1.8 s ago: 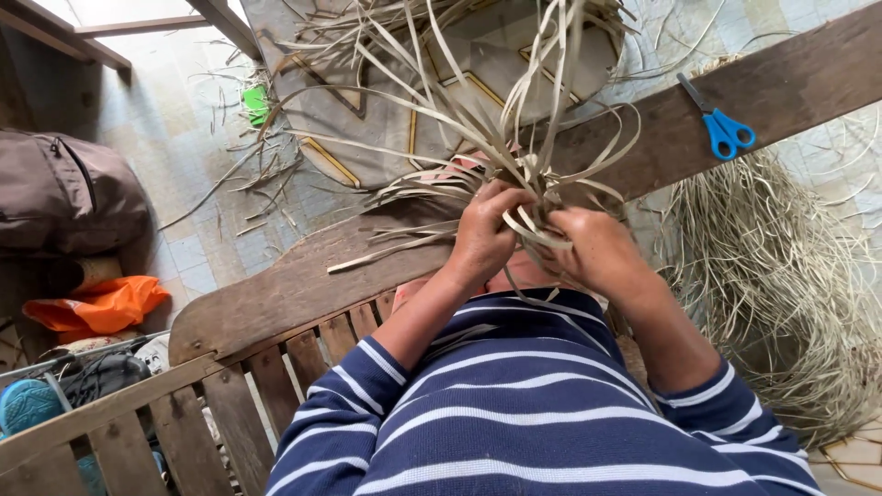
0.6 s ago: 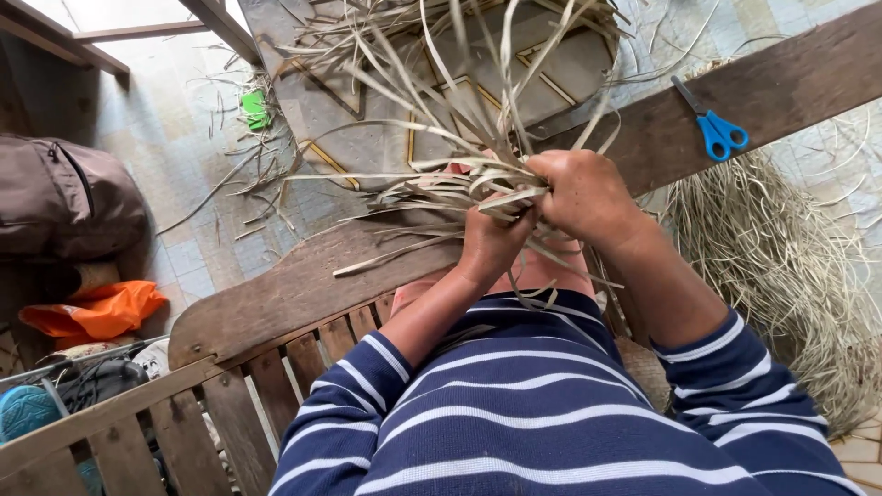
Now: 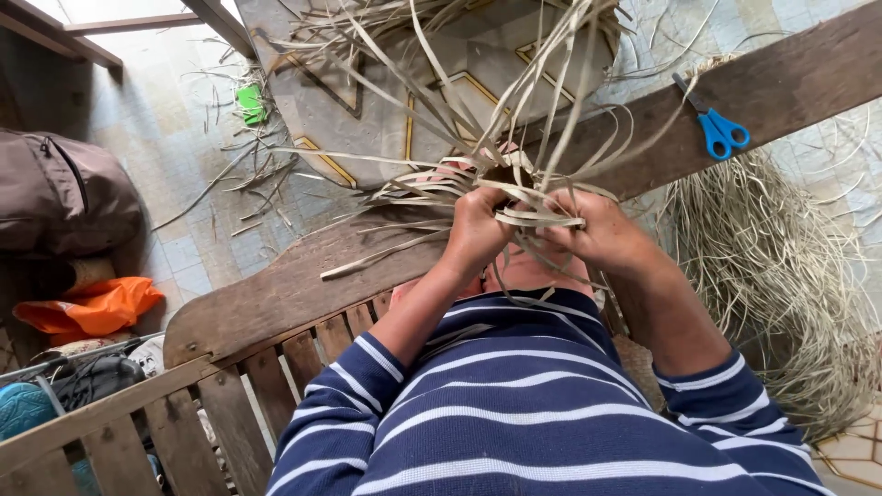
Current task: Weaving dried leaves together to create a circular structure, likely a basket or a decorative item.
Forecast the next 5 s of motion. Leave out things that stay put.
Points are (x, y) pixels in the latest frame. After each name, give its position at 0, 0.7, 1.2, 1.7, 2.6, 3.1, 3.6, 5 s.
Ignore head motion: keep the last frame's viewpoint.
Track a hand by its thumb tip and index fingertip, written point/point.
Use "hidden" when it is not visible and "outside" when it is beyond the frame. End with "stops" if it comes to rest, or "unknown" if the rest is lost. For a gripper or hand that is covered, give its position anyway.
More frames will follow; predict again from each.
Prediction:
partly woven dried-leaf basket with loose strips: (510, 187) (508, 180) (503, 180) (499, 175) (485, 163) (484, 169) (490, 173) (488, 177)
left hand: (528, 203)/(521, 201) (522, 197)/(527, 192) (535, 200)/(528, 207) (534, 200)/(521, 202) (517, 173)/(506, 169) (510, 178)/(497, 187) (528, 200)/(517, 197) (512, 188)/(507, 195)
right hand: (541, 231)/(551, 221) (543, 209)/(549, 199) (514, 195)/(532, 196) (549, 211)/(564, 187) (562, 186)/(559, 185) (529, 189)/(515, 168) (515, 155)/(519, 160) (584, 168)/(568, 206)

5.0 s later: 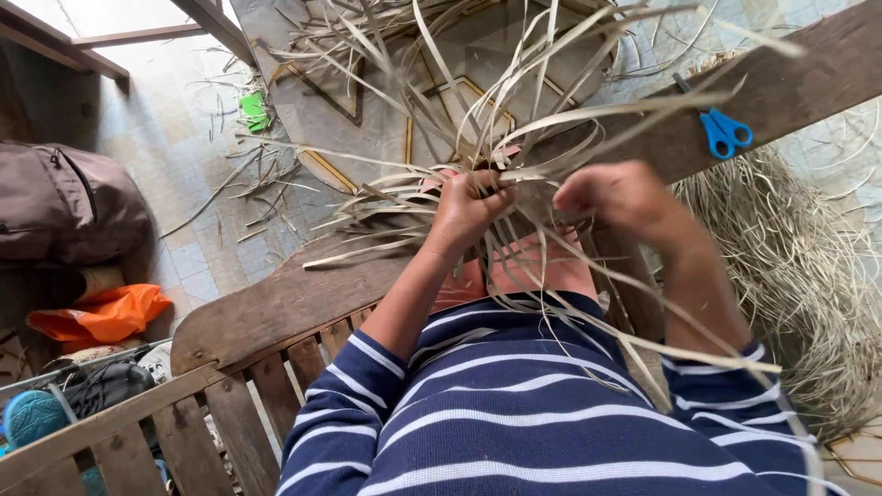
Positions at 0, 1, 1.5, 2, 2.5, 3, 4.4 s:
left hand: (514, 193)/(509, 200) (479, 160)/(500, 173) (481, 209)/(489, 202) (485, 218)/(479, 219) (508, 218)/(493, 192) (505, 194)/(497, 185) (526, 218)/(511, 217)
right hand: (584, 173)/(569, 210) (537, 212)/(529, 198) (514, 193)/(504, 154) (522, 201)/(511, 173) (527, 181)/(506, 154) (510, 221)/(520, 228) (548, 210)/(560, 210)

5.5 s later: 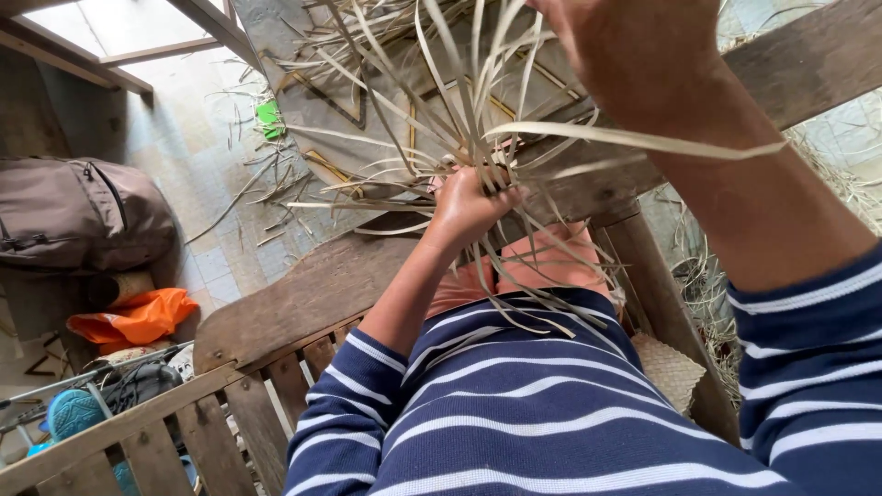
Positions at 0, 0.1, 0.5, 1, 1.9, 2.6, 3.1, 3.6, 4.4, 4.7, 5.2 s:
partly woven dried-leaf basket with loose strips: (489, 175) (488, 175) (495, 171) (494, 173) (486, 186) (492, 188) (475, 188) (489, 179) (519, 167) (509, 168) (486, 179)
left hand: (524, 198)/(514, 189) (520, 189)/(515, 185) (517, 180)/(512, 188) (504, 178)/(509, 188) (487, 208)/(482, 212) (286, 199)/(288, 176) (444, 189)/(449, 182) (324, 188)/(293, 144) (533, 175)/(535, 171) (529, 174)/(522, 173) (527, 180)/(491, 152)

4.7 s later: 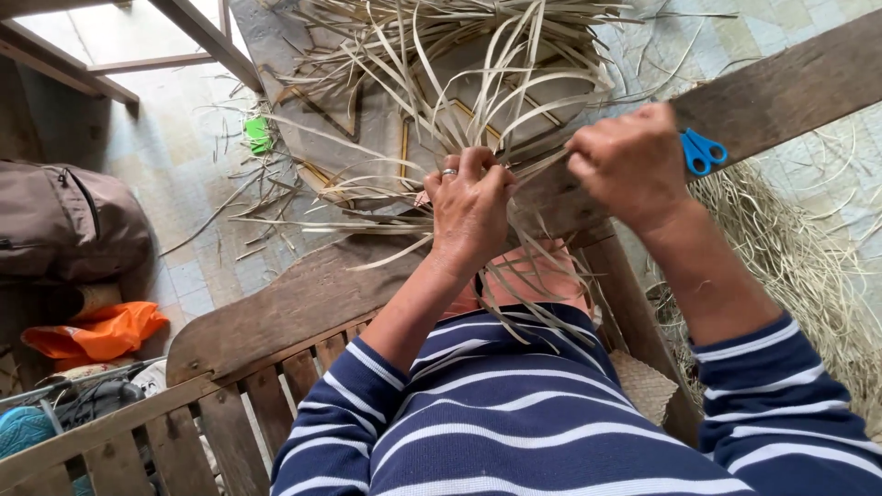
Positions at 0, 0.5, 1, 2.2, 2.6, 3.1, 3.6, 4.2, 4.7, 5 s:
partly woven dried-leaf basket with loose strips: (493, 183) (472, 192) (474, 194) (486, 197) (482, 190) (487, 197) (492, 196) (489, 199) (485, 196) (494, 197)
left hand: (512, 190)/(506, 188) (510, 194)/(478, 167) (468, 169)/(468, 172) (483, 209)/(486, 221) (486, 207)/(487, 212) (487, 218)/(475, 216) (484, 221)/(478, 222) (489, 223)/(491, 220) (496, 225)/(493, 222) (503, 222)/(500, 217)
right hand: (572, 152)/(579, 151) (664, 145)/(651, 144) (513, 201)/(506, 196) (514, 198)/(514, 190) (512, 197)/(502, 201) (517, 199)/(522, 205) (542, 183)/(517, 172) (504, 204)/(506, 201) (484, 206)/(482, 203) (512, 215)/(512, 221)

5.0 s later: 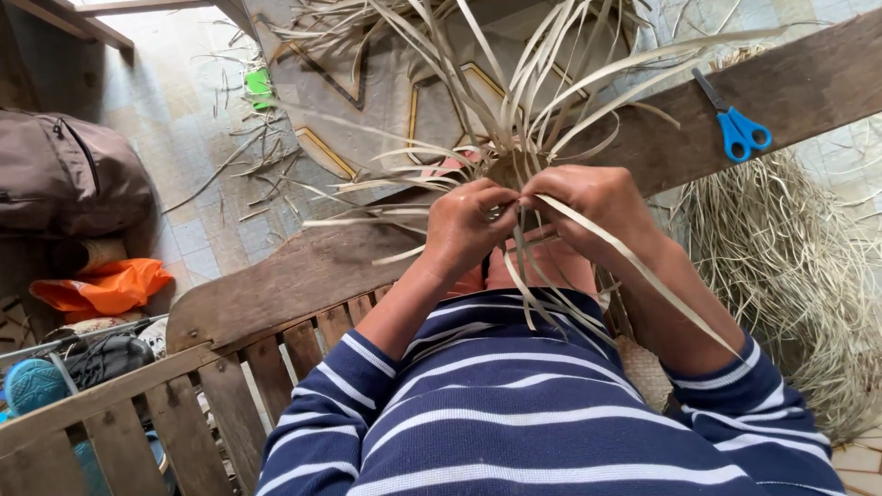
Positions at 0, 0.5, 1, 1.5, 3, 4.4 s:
left hand: (519, 209)/(515, 203) (517, 198)/(522, 189) (498, 190)/(510, 192) (517, 189)/(518, 187) (513, 190)/(511, 188) (530, 192)/(522, 201)
right hand: (529, 205)/(529, 212) (538, 237)/(531, 224) (518, 217)/(530, 214) (530, 223)/(528, 222) (534, 223)/(537, 217) (520, 188)/(529, 174)

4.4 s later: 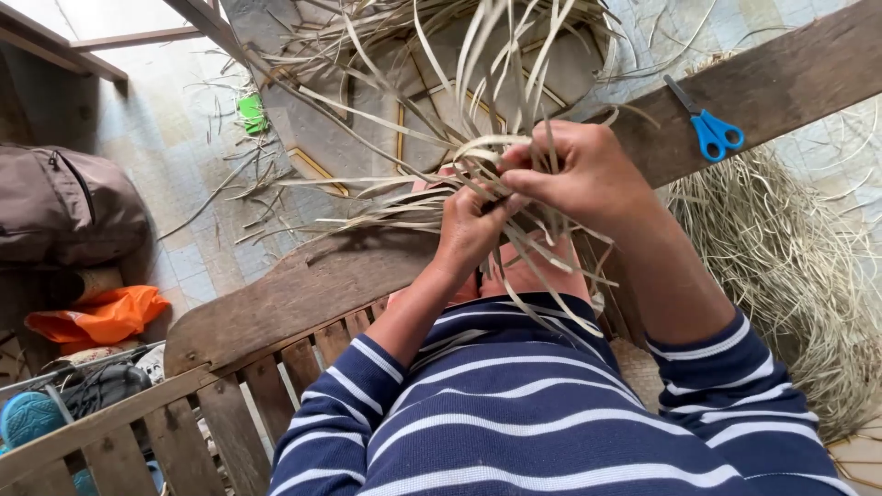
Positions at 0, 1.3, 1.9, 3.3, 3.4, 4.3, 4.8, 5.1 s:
partly woven dried-leaf basket with loose strips: (491, 182) (509, 192) (494, 209) (488, 204) (485, 202) (482, 209) (486, 203) (486, 202)
left hand: (515, 197)/(508, 206) (505, 193)/(502, 198) (498, 215)/(491, 216) (495, 218)/(485, 219) (493, 218)/(486, 214) (487, 215)/(481, 211) (508, 225)/(492, 221) (508, 225)/(492, 223)
right hand: (503, 193)/(510, 179) (533, 210)/(531, 200) (526, 227)/(524, 229) (516, 226)/(526, 224) (518, 248)/(532, 250) (511, 237)/(518, 245) (503, 202)/(506, 209) (501, 200)/(499, 203)

